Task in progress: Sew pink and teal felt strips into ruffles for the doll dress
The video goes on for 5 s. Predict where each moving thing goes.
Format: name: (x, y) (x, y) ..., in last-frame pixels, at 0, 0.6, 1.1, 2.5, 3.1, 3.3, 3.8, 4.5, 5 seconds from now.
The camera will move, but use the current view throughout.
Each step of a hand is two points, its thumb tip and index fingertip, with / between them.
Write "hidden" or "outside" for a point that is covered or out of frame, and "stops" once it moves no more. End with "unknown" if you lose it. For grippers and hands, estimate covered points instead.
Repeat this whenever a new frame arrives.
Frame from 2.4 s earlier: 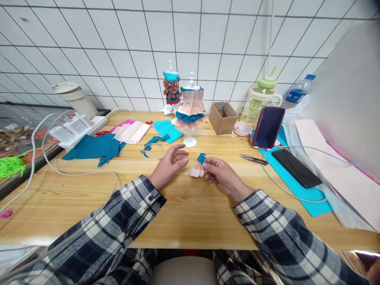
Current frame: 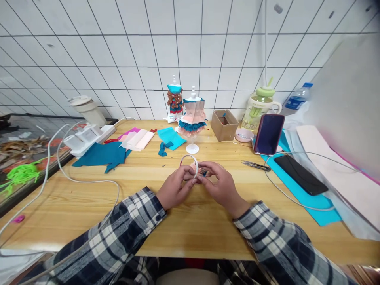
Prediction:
pink and teal pleated ruffle: (200, 172) (200, 172) (200, 172) (200, 172) (200, 172) (200, 164) (203, 162) (200, 164) (200, 165)
thin white tape roll: (189, 167) (190, 170) (190, 172) (152, 142) (160, 158) stops
left hand: (194, 181)/(194, 174) (195, 184)/(200, 181) (194, 180)/(197, 182) (156, 148)/(161, 147) (177, 163)/(180, 163) (199, 179)/(199, 178) (202, 179)/(203, 183) (198, 179)/(201, 181) (199, 182)/(201, 183)
right hand: (199, 177)/(198, 165) (199, 178)/(200, 176) (201, 176)/(200, 175) (219, 165)/(215, 169) (205, 171)/(207, 175) (203, 174)/(204, 178) (203, 176)/(204, 174) (202, 178)/(199, 177) (203, 179)/(201, 181)

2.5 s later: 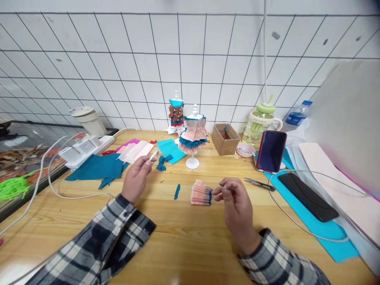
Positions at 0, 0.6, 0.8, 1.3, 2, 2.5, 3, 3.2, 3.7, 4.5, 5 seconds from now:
pink and teal pleated ruffle: (201, 193) (201, 193) (202, 191) (205, 191) (202, 191) (202, 193) (202, 193) (202, 192) (203, 196) (193, 199) (194, 201)
thin white tape roll: (152, 158) (159, 172) stops
short white tape piece: hidden (203, 192) (200, 198) hidden hidden hidden hidden hidden (211, 185) hidden hidden
left hand: (156, 165)/(160, 163) (178, 182)/(180, 181) (200, 201)/(200, 199) (204, 201)/(205, 206) (199, 201)/(202, 202) (201, 205)/(203, 206) (201, 207)/(204, 207) (200, 207)/(205, 206) (201, 210)/(209, 210) (199, 205)/(204, 203) (197, 206)/(204, 204)
right hand: (222, 187)/(218, 191) (207, 192)/(209, 196) (204, 195)/(206, 199) (205, 197)/(206, 195) (204, 200)/(201, 198) (204, 201)/(203, 203) (206, 203)/(205, 204) (205, 202)/(206, 203) (215, 185)/(217, 186) (231, 137)/(227, 136) (221, 172)/(217, 169)

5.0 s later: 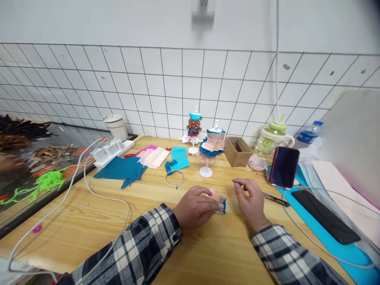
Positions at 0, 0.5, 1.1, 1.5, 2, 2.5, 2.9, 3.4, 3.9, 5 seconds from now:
pink and teal pleated ruffle: (218, 202) (216, 194) (216, 195) (216, 196) (219, 200) (218, 201) (217, 200) (214, 198) (214, 199) (213, 210)
left hand: (214, 211)/(221, 209) (215, 208)/(222, 208) (214, 211)/(223, 210) (213, 205)/(217, 205) (218, 215)/(219, 206) (215, 202)/(214, 201) (218, 204)/(215, 200) (215, 198)/(212, 199) (215, 199)/(212, 200) (215, 201)/(212, 201)
right hand: (237, 180)/(233, 178) (220, 203)/(216, 201) (221, 203)/(221, 208) (218, 205)/(216, 202) (240, 188)/(235, 186) (223, 204)/(234, 173) (223, 201)/(229, 175) (225, 205)/(221, 198) (224, 208)/(215, 199) (225, 205)/(216, 201)

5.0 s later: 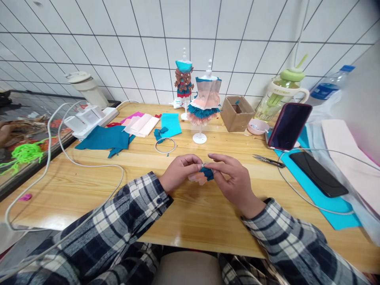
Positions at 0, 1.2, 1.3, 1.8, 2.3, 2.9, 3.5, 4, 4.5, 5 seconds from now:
pink and teal pleated ruffle: (202, 175) (210, 176) (210, 177) (211, 167) (217, 163) stops
thin white tape roll: (165, 145) (165, 145) (165, 145) (165, 145) (168, 145) (192, 146) (200, 159) (199, 160) (202, 168) (185, 151)
short white tape piece: hidden hidden hidden hidden hidden hidden hidden hidden (206, 169) (217, 159)
left hand: (204, 166)/(202, 167) (209, 173)/(201, 167) (209, 173)/(200, 168) (206, 171)/(205, 152) (164, 154)/(164, 149) (190, 152)/(191, 146) (204, 173)/(209, 165) (204, 172)/(204, 171) (204, 170)/(206, 173) (175, 146)/(179, 151)
right hand: (215, 170)/(205, 166) (211, 171)/(210, 157) (213, 170)/(212, 156) (220, 159)/(219, 152) (228, 156)/(226, 147) (221, 161)/(219, 150) (209, 170)/(207, 162) (211, 168)/(208, 158) (214, 170)/(208, 170) (225, 168)/(219, 170)

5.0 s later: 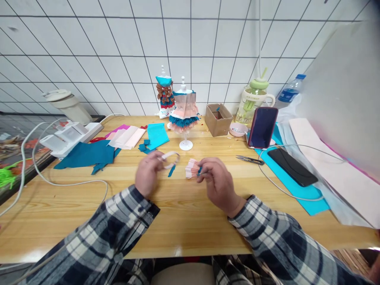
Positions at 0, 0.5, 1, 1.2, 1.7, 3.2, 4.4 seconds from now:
pink and teal pleated ruffle: (193, 169) (193, 169) (193, 169) (193, 169) (194, 168) (192, 167) (183, 172)
thin white tape roll: (170, 160) (174, 164) (153, 150) (150, 152) stops
short white tape piece: (200, 165) (209, 155) (202, 163) (196, 170) (192, 175) (193, 175) hidden
left hand: (160, 156)/(165, 160) (178, 174)/(178, 171) (158, 154)/(156, 149) (181, 165)/(182, 164) (192, 179)/(189, 182) (192, 178)/(195, 177) (183, 171)/(187, 172)
right hand: (206, 172)/(201, 175) (212, 157)/(210, 157) (205, 162)/(203, 164) (198, 170)/(199, 172) (194, 173)/(194, 176) (196, 174)/(197, 175) (225, 120)/(221, 114)

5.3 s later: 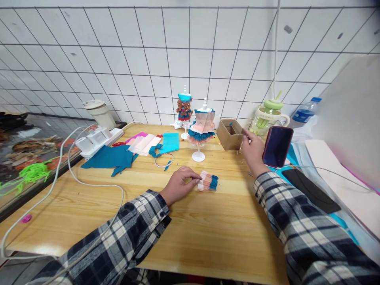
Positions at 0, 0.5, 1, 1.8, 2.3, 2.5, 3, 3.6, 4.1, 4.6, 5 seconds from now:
left hand: (199, 179)/(201, 180) (199, 181)/(202, 181) (203, 186)/(205, 186) (214, 191)/(214, 182) (212, 190)/(212, 191) (212, 190)/(212, 190) (213, 192)/(213, 193) (213, 192)/(214, 193) (212, 191)/(215, 192) (213, 191)/(211, 194) (212, 191)/(213, 191)
right hand: (245, 137)/(242, 130) (211, 179)/(209, 177) (206, 185)/(205, 185) (222, 187)/(216, 188) (223, 192)/(216, 191) (222, 193)/(216, 192) (222, 194)/(216, 195) (224, 193)/(216, 192) (222, 194)/(216, 194) (224, 193)/(215, 191) (227, 186)/(220, 183)

